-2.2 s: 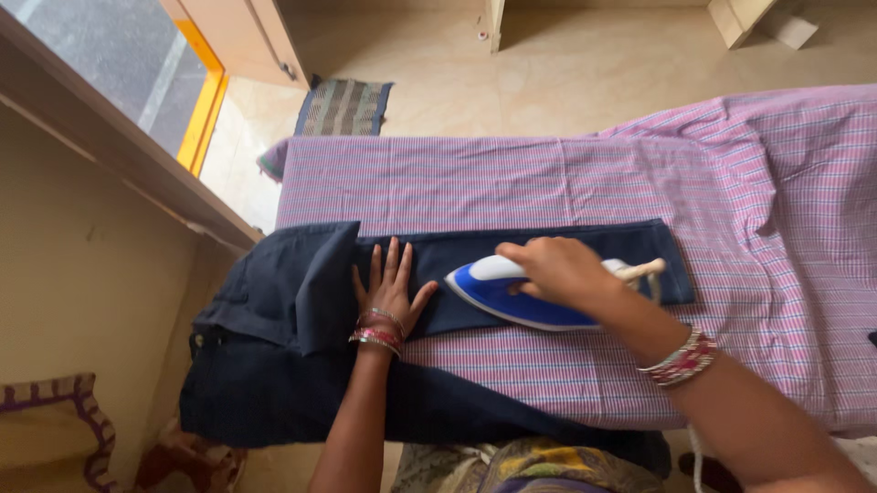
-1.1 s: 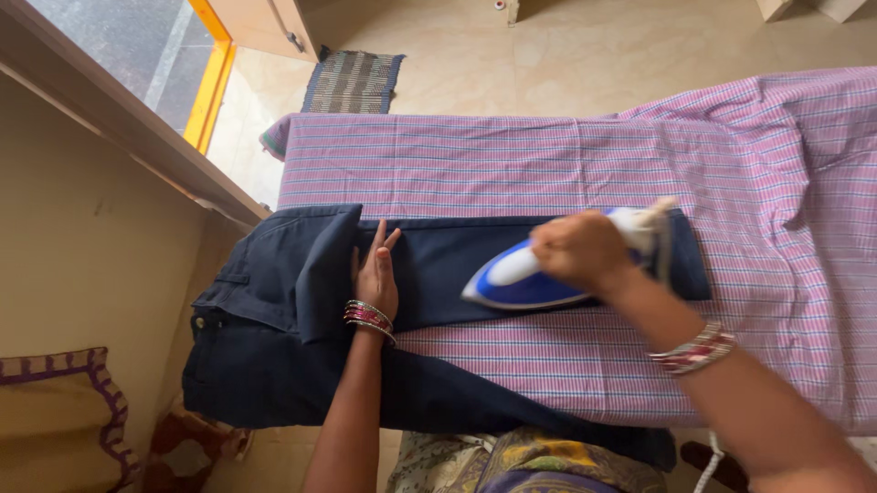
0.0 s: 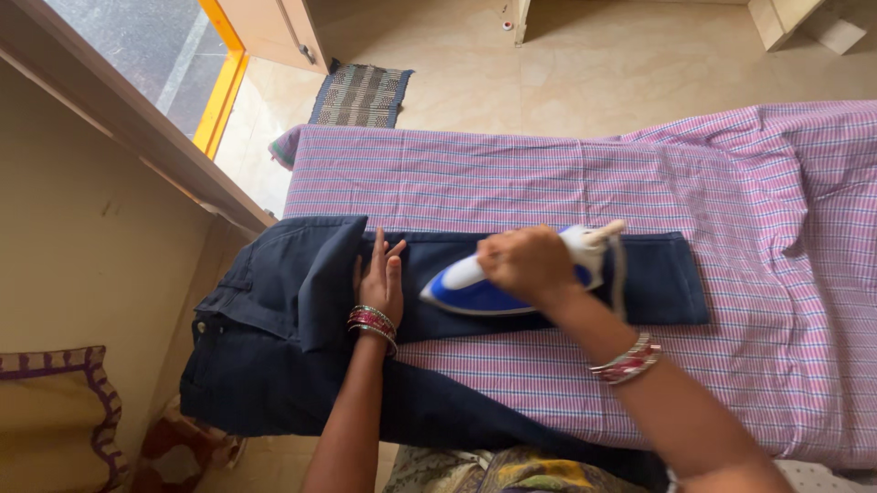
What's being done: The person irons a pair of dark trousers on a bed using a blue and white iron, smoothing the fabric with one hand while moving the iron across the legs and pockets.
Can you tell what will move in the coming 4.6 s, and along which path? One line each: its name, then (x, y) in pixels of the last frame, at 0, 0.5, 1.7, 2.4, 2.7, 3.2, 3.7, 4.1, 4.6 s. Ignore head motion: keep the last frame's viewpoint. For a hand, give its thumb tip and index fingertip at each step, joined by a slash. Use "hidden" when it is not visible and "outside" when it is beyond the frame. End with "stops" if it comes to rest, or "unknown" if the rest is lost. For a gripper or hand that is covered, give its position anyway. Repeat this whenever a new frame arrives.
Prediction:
blue and white iron: (513, 277) (637, 264) (689, 246) (479, 242) (488, 243) stops
left hand: (392, 258)/(378, 226) (394, 258)/(380, 225) (410, 259)/(386, 231) (400, 254)/(380, 230) stops
right hand: (482, 246)/(497, 259) (639, 205)/(645, 232) (686, 198)/(687, 213) (449, 206)/(463, 217) (466, 342)/(468, 309) (518, 377)/(516, 346) (507, 375)/(502, 338) (474, 349)/(459, 305) (456, 205)/(471, 225)

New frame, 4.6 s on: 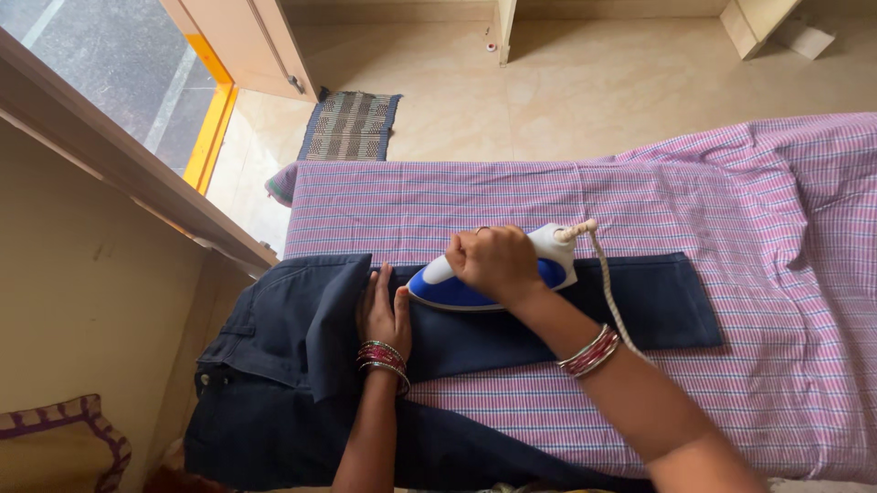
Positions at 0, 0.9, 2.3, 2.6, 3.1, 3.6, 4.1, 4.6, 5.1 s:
blue and white iron: (492, 273) (578, 262) (558, 286) (492, 298) (628, 292) (581, 308) (541, 335) (713, 346) (701, 323)
left hand: (402, 288)/(386, 266) (402, 286)/(386, 265) (394, 286)/(394, 265) (394, 284)/(393, 265) (399, 284)/(397, 267) (399, 286)/(397, 268) (394, 286)/(394, 268) (459, 311)/(426, 271) (644, 321)/(619, 267)
right hand: (454, 237)/(471, 256) (553, 216)/(563, 234) (524, 244)/(538, 260) (448, 262)/(465, 277) (602, 249)/(611, 261) (547, 274)/(556, 281) (506, 319)/(520, 324) (674, 315)/(708, 275) (697, 276)/(709, 247)

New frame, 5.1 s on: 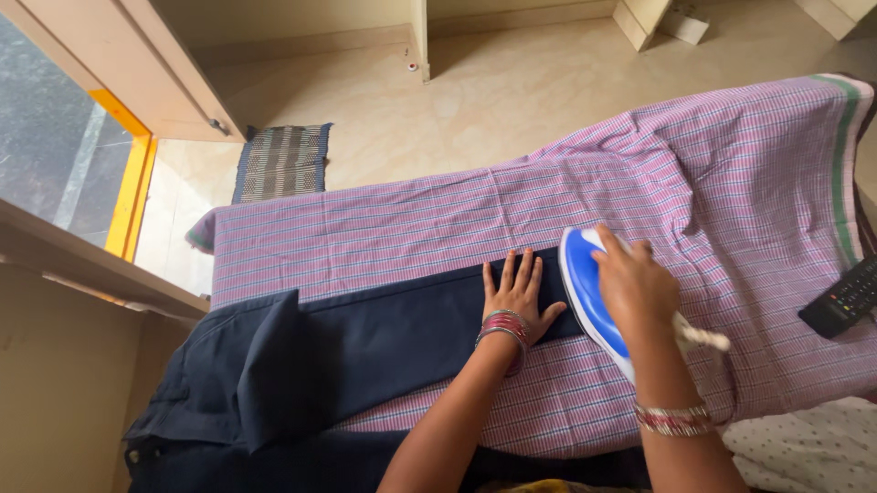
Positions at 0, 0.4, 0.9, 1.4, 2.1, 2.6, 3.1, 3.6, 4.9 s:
blue and white iron: (611, 299) (581, 248) (601, 312) (564, 267) (550, 304) (554, 349) (518, 287) (535, 344) (481, 327)
left hand: (565, 305)/(538, 258) (570, 330)/(532, 257) (560, 351)/(520, 269) (552, 343)/(511, 267) (528, 347)/(485, 268) (522, 359)/(477, 275) (517, 355)/(470, 275) (508, 364)/(464, 280) (463, 379)/(404, 299)
right hand: (599, 256)/(606, 227) (563, 207)/(571, 177) (580, 276)/(585, 238) (550, 235)/(554, 199) (538, 273)/(537, 231) (538, 319)/(540, 273) (500, 256)/(501, 216) (519, 323)/(518, 273) (460, 305)/(458, 261)

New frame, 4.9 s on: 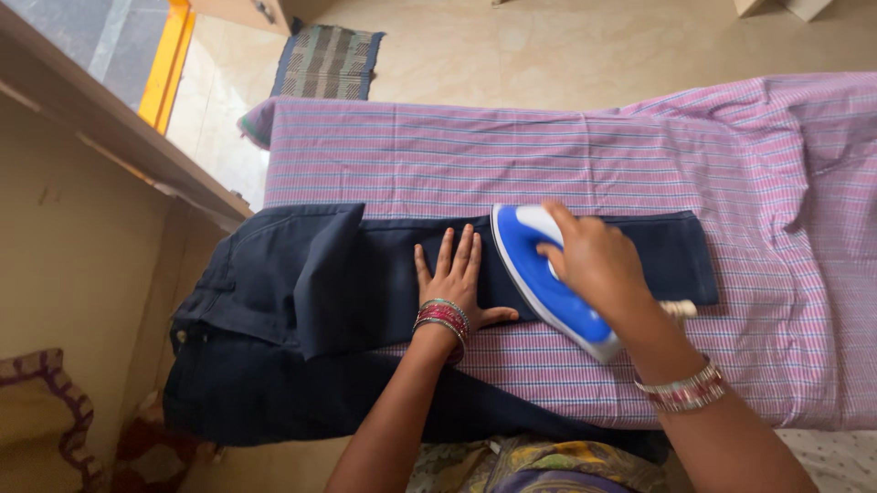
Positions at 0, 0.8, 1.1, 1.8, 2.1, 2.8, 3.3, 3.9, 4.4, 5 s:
blue and white iron: (558, 277) (521, 241) (454, 214) (532, 216) (574, 221) (473, 253) (534, 269) (480, 303) (543, 334) (496, 253)
left hand: (520, 324)/(472, 234) (397, 247)/(361, 217) (329, 234)/(341, 215) (349, 244)/(340, 227) (335, 292)/(301, 260) (306, 287)/(274, 261) (306, 288)/(274, 262) (314, 285)/(276, 257) (447, 243)/(434, 209) (449, 246)/(441, 212)
right hand: (540, 249)/(548, 205) (499, 236)/(508, 203) (434, 219)/(440, 182) (529, 219)/(517, 190) (568, 167)/(588, 188) (458, 218)/(472, 223) (533, 221)/(553, 242) (454, 265)/(478, 281) (536, 333)/(506, 295) (488, 229)/(469, 195)

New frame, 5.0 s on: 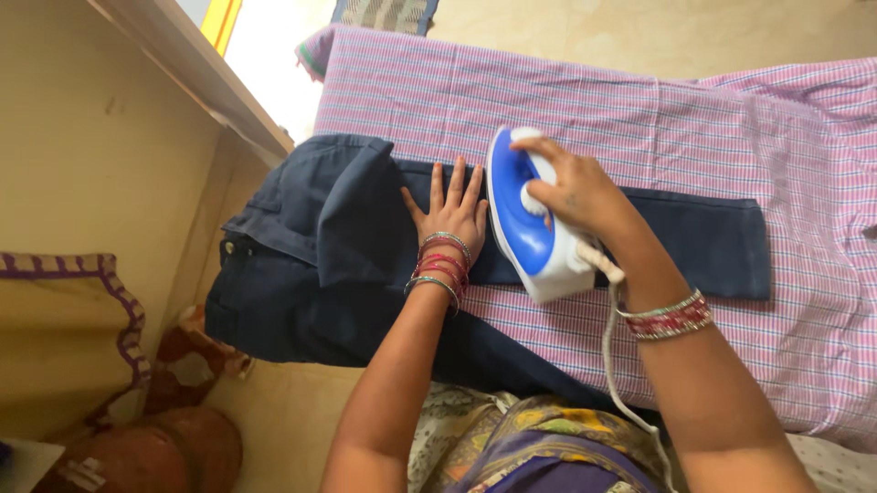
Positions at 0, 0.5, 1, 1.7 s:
blue and white iron: (536, 214) (580, 298) (577, 237) (608, 235)
left hand: (483, 202)/(479, 165) (510, 210)/(501, 170) (514, 212)/(510, 176) (540, 217)/(545, 180)
right hand: (531, 187)/(515, 147) (575, 283)/(563, 239) (579, 203)/(569, 164) (611, 207)/(607, 168)

